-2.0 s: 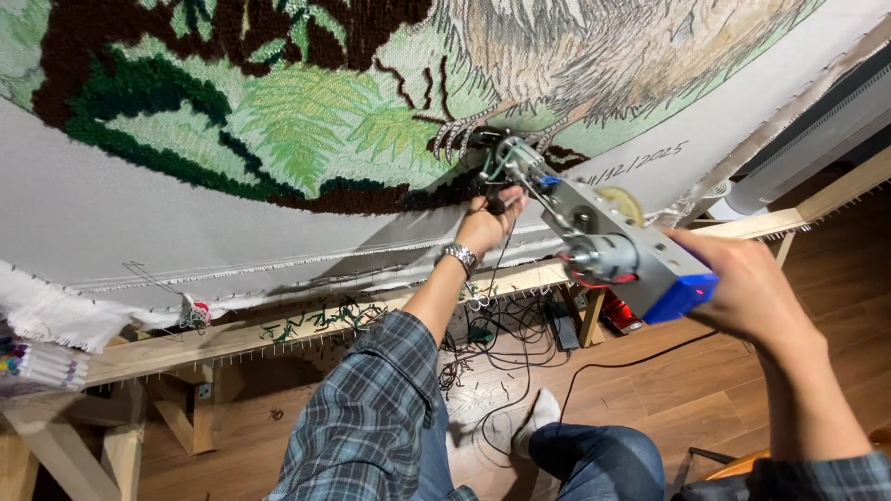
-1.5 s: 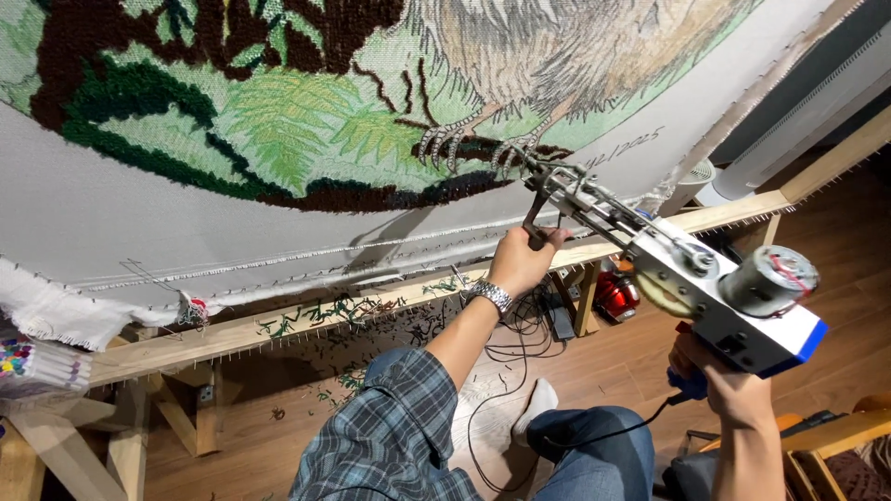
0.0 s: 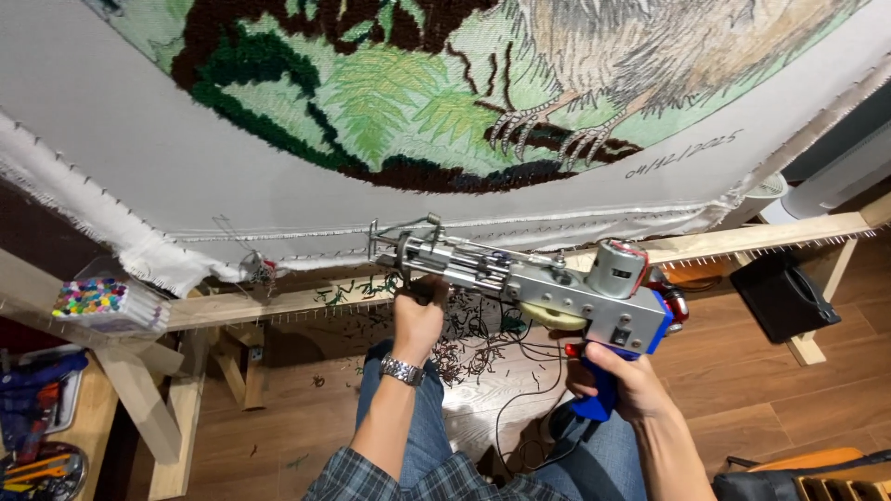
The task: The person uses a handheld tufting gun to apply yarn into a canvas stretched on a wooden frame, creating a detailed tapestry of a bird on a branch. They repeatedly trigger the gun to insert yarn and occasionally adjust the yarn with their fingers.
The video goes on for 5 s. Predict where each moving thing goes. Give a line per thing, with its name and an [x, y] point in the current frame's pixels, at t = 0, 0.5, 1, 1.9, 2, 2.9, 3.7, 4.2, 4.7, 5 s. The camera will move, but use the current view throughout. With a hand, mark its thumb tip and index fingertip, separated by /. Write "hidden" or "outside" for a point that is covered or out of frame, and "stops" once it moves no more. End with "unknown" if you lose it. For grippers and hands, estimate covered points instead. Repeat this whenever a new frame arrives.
silver and blue tufting gun: [557, 295] [620, 301] [680, 317] [709, 322] [707, 323] [723, 301] [695, 262] [673, 249] [681, 246] [711, 274]
left hand: [447, 294]/[449, 295] [497, 308]/[510, 307] [566, 286]/[564, 272] [621, 259]/[590, 233] [615, 261]/[600, 248] [632, 247]/[609, 236] [608, 225]/[590, 217] [596, 198]/[587, 195] [595, 198]/[594, 216] [624, 225]/[619, 232]
right hand: [587, 352]/[591, 350] [639, 360]/[643, 367] [678, 386]/[688, 386] [693, 383]/[691, 363] [694, 388]/[695, 371] [704, 362]/[704, 351] [679, 315]/[687, 325] [646, 314]/[654, 317] [647, 309]/[653, 316] [694, 337]/[695, 327]

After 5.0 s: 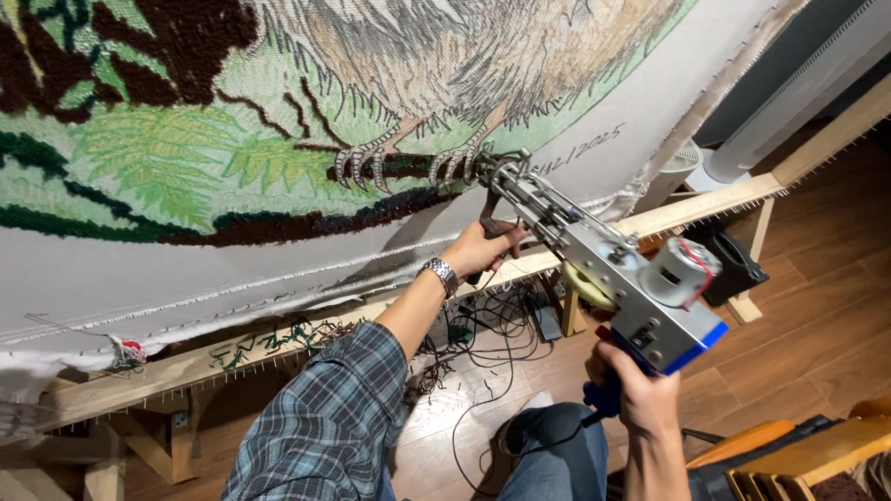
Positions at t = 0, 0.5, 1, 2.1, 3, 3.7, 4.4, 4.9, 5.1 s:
silver and blue tufting gun: [614, 273] [656, 292] [675, 296] [624, 277] [604, 268] [563, 234] [564, 230] [628, 269] [635, 273]
left hand: [527, 231]/[527, 236] [542, 244]/[536, 227] [477, 148]/[477, 151] [529, 256]/[521, 261] [521, 261]/[507, 262] [498, 211]/[487, 201] [496, 202]/[483, 190] [538, 232]/[532, 243] [537, 246]/[523, 253]
right hand: [603, 345]/[603, 332] [639, 370]/[639, 343] [657, 366]/[656, 348] [616, 355]/[615, 337] [594, 339]/[601, 338] [553, 297]/[555, 314] [551, 296]/[551, 309] [618, 338]/[631, 337] [626, 341]/[636, 339]

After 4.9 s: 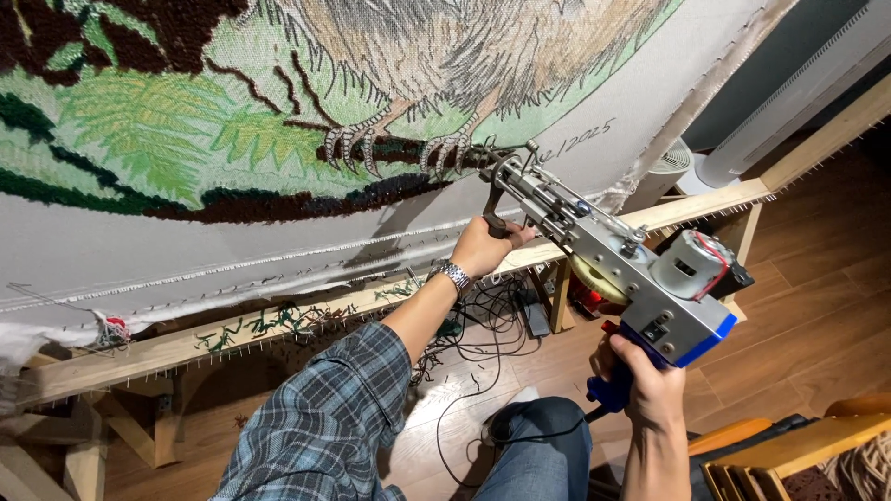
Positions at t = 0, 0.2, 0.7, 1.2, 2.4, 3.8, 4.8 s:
silver and blue tufting gun: [624, 270] [630, 274] [605, 263] [572, 228] [659, 267] [639, 270] [630, 270]
left hand: [535, 231]/[529, 241] [533, 245]/[519, 251] [529, 248]/[519, 239] [509, 207]/[498, 197] [550, 210]/[550, 220] [478, 148]/[483, 157] [538, 252]/[528, 258]
right hand: [611, 338]/[624, 338] [619, 342]/[629, 340] [600, 328]/[609, 330] [567, 284]/[573, 299] [641, 334]/[644, 332] [631, 342]/[628, 317] [626, 339]/[632, 327]

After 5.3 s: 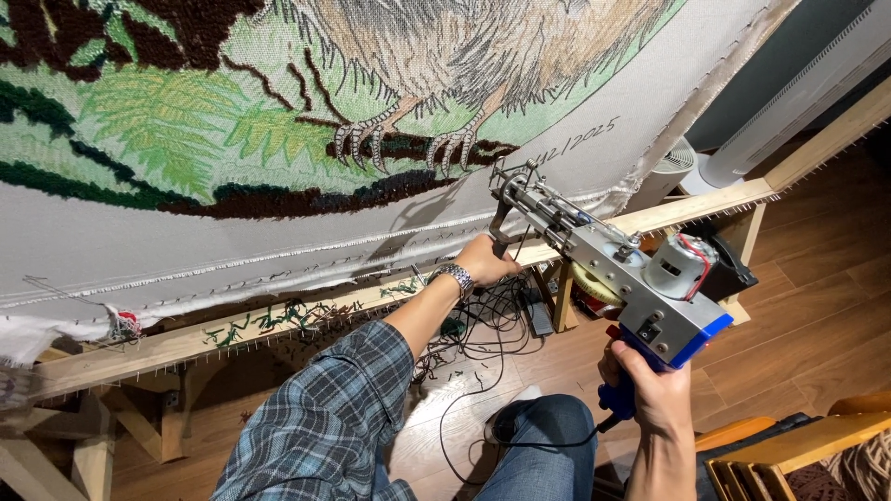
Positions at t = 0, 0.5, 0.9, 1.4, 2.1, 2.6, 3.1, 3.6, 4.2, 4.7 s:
silver and blue tufting gun: [622, 274] [639, 285] [646, 287] [647, 284] [622, 273] [609, 264] [565, 238] [571, 237] [577, 234] [607, 256]
left hand: [520, 269]/[512, 271] [531, 256]/[523, 255] [543, 270]/[524, 262] [534, 270]/[514, 254] [536, 254]/[515, 244] [524, 251]/[514, 233] [507, 219]/[496, 204] [499, 217]/[490, 207] [507, 212]/[492, 202] [517, 230]/[524, 214]
right hand: [616, 345]/[624, 334] [633, 353]/[632, 330] [639, 360]/[649, 344] [639, 359]/[646, 343] [611, 344]/[619, 341] [601, 329]/[609, 336] [544, 298]/[553, 300] [560, 293]/[544, 286] [556, 294]/[547, 289] [585, 320]/[573, 307]

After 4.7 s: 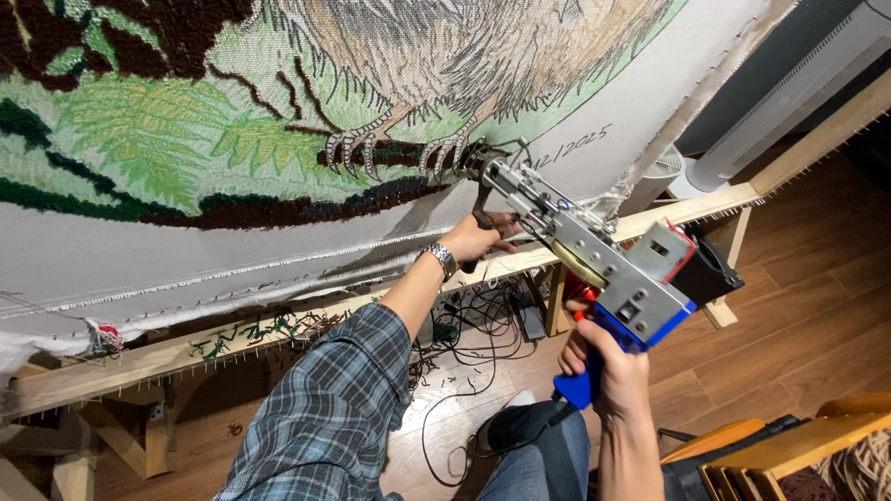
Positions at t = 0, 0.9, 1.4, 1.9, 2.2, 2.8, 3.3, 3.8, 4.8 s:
silver and blue tufting gun: [599, 257] [666, 300] [651, 295] [634, 287] [634, 286] [621, 278] [611, 265] [574, 235] [606, 258]
left hand: [509, 232]/[516, 216] [482, 155]/[486, 158] [510, 205]/[512, 207] [535, 257]/[530, 249] [535, 264]/[525, 270] [532, 262]/[514, 248] [528, 253]/[513, 238] [503, 216]/[496, 201] [521, 226]/[516, 219]
right hand: [579, 322]/[567, 309] [646, 365]/[654, 348] [636, 365]/[644, 347] [622, 355]/[623, 337] [623, 357]/[629, 343] [608, 343]/[621, 348] [601, 327]/[617, 325] [572, 304]/[574, 311] [598, 328]/[606, 329]

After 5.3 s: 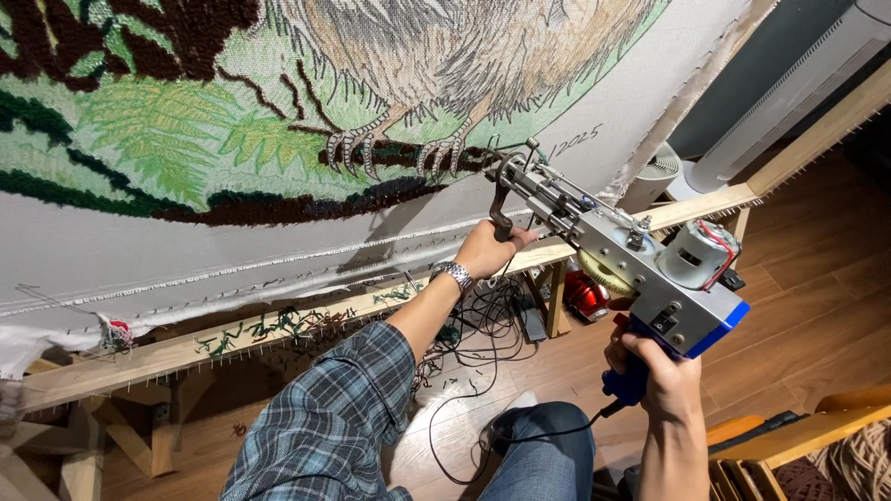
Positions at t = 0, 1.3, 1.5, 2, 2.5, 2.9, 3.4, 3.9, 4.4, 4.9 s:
silver and blue tufting gun: [633, 266] [560, 230] [568, 232] [574, 229] [603, 262] [634, 269] [612, 268] [612, 277] [617, 278] [624, 283]
left hand: [534, 234]/[534, 241] [499, 219]/[489, 204] [503, 222]/[492, 204] [505, 216]/[494, 198] [521, 220]/[516, 248] [525, 243]/[531, 251] [513, 243]/[523, 243] [522, 233]/[523, 232] [530, 242]/[524, 228] [523, 272]/[528, 267]
right hand: [625, 335]/[619, 310] [546, 290]/[556, 291] [547, 292]/[561, 290] [557, 286]/[564, 284] [593, 329]/[601, 326] [628, 340]/[632, 327] [610, 337]/[621, 342] [612, 349]/[606, 326] [617, 354]/[614, 331] [615, 361]/[610, 339]

